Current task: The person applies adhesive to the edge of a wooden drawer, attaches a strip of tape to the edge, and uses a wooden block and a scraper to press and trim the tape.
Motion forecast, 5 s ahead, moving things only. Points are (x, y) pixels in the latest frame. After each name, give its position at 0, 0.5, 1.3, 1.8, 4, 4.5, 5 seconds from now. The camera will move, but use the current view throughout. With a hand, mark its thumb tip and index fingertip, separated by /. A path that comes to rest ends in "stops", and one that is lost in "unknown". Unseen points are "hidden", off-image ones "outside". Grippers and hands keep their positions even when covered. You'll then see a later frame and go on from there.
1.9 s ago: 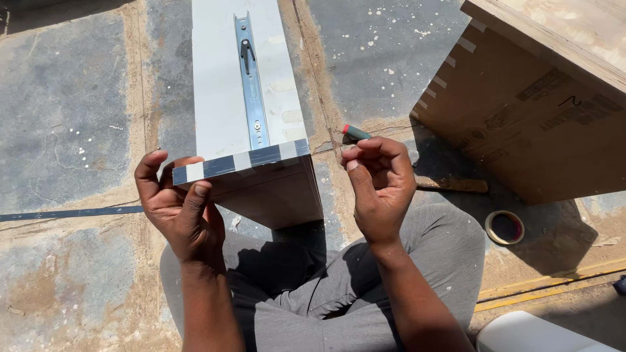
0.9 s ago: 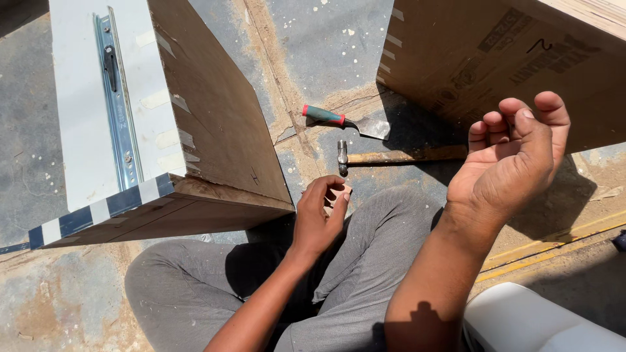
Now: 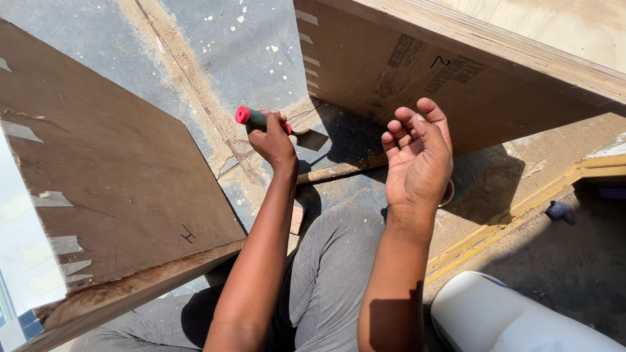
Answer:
ball-peen hammer with wooden handle: (337, 171) (319, 176) (301, 181) (305, 185) hidden hidden hidden
right hand: (419, 121)/(423, 102) (360, 115)/(361, 99) (316, 210)/(314, 190) (319, 195)/(311, 172) unknown

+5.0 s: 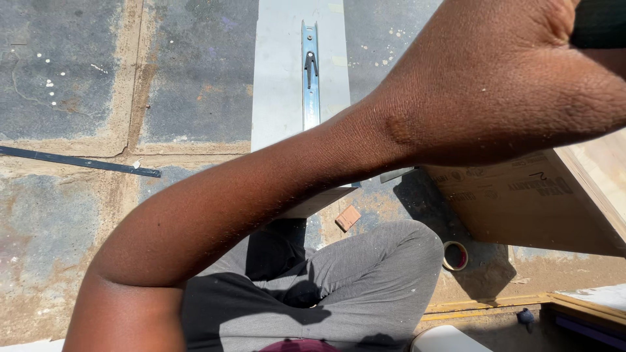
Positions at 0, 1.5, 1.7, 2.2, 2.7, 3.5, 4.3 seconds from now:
scraper with red and green handle: (592, 29) (487, 112) (468, 110) (440, 106) (400, 114) (376, 133) (344, 126)
ball-peen hammer with wooden handle: hidden (437, 148) (433, 145) (425, 135) (401, 144) (372, 145) (343, 162)
left hand: (608, 93)/(612, 82) (442, 128)/(447, 126) (415, 128)/(401, 115) (373, 198)/(375, 182) (369, 194)/(395, 162) (370, 185)/(385, 160) (380, 271)/(382, 259)
right hand: (608, 151)/outside (436, 140)/(445, 124) (427, 139)/(435, 123) (416, 131)/(425, 118) (396, 140)/(405, 126) (371, 154)/(379, 140) (349, 155)/(352, 150)

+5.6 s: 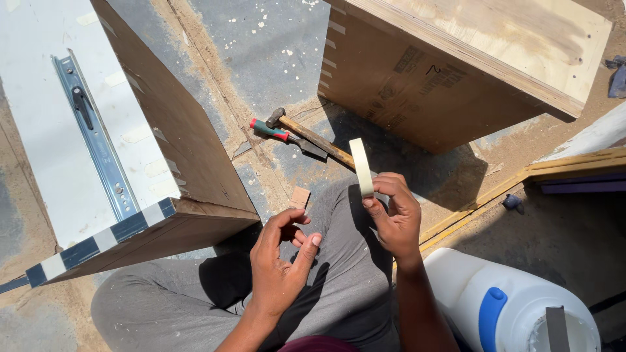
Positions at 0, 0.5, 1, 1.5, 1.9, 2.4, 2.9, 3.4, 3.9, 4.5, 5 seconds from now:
roll of masking tape: (362, 169) (300, 217) (303, 223) (269, 229) (272, 207) (253, 170) (251, 175) (238, 175) (241, 177) (248, 182) (266, 204)
left hand: (317, 237)/(302, 214) (303, 253)/(286, 231) (287, 254)/(280, 246) (279, 249)/(264, 245) (271, 240)/(253, 224) (200, 182)/(193, 196) (172, 174)/(164, 192) (180, 184)/(164, 201) (189, 180)/(185, 174) (215, 173)/(187, 172) (207, 173)/(185, 175)
right hand: (365, 201)/(369, 191) (309, 250)/(316, 235) (304, 249)/(306, 243) (289, 255)/(290, 242) (291, 243)/(286, 225) (242, 181)/(247, 172) (216, 170)/(230, 187) (202, 180)/(224, 193) (212, 180)/(230, 195) (218, 176)/(228, 191) (261, 169)/(259, 185)

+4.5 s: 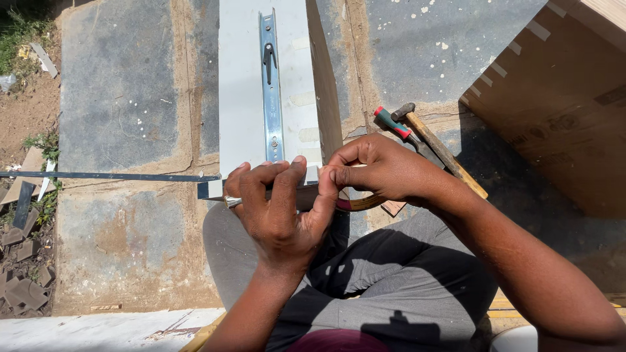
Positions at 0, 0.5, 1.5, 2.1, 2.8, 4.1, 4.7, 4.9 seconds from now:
white wooden drawer with metal slide: (276, 108) (276, 108) (277, 100) (235, 109) (230, 112) (269, 99) (259, 78) (268, 78)
roll of masking tape: (360, 196) (361, 212) hidden hidden hidden hidden (423, 168) (423, 168)
left hand: (327, 175)/(303, 167) (317, 170)/(300, 168) (195, 222)/(150, 213) (181, 215)/(140, 224) (183, 210)/(158, 192) (171, 186)/(159, 188) (163, 192)/(151, 193) (168, 189)/(161, 183)
right hand: (325, 174)/(327, 189) (361, 173)/(354, 188) (396, 156)/(396, 145) (378, 153)/(384, 158) (382, 144)/(378, 148) (321, 156)/(342, 150) (287, 162)/(284, 161) (287, 167)/(281, 159)

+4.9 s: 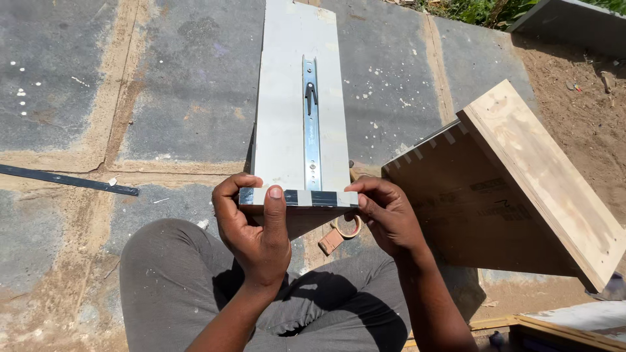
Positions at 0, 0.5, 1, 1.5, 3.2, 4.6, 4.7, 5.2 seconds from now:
white wooden drawer with metal slide: (301, 122) (313, 134) (302, 132) (288, 127) (321, 167) (311, 91) (318, 88) (334, 84)
left hand: (274, 193)/(251, 185) (280, 193)/(270, 192) (276, 193)/(268, 192) (273, 193)/(264, 192) (272, 225)/(270, 204) (275, 44)/(269, 90) (292, 19)/(282, 64) outside/(324, 10)
right hand: (361, 199)/(350, 191) (358, 197)/(359, 201) (332, 206)/(352, 197) (304, 206)/(332, 198) outside (332, 188)/(329, 188) (301, 208)/(290, 217) (376, 166)/(351, 159)

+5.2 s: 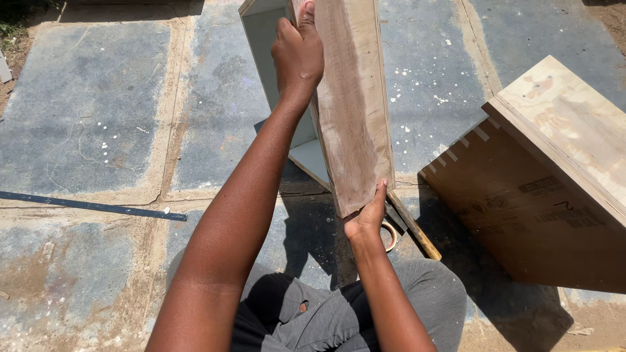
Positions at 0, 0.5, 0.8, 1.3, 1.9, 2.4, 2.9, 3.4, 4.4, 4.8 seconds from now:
white wooden drawer with metal slide: (328, 103) (311, 90) (275, 95) (319, 116) (320, 136) (293, 150) (245, 179) (278, 171) (340, 185) (342, 164)
left hand: (308, 6)/(304, 35) (308, 65)/(302, 54) (249, 130)/(247, 127) (307, 220)/(328, 201) (353, 234)/(376, 236) (328, 242)/(343, 251) (334, 250)/(380, 257) (318, 301)/(315, 297) (330, 237)/(348, 208) (386, 232)/(393, 207)
right hand: (388, 178)/(367, 172) (405, 162)/(394, 166) (418, 165)/(403, 176) (339, 95)/(363, 60) (340, 111)/(348, 77) (321, 133)/(327, 94) (272, 224)/(290, 189) (281, 248)/(299, 207) unknown

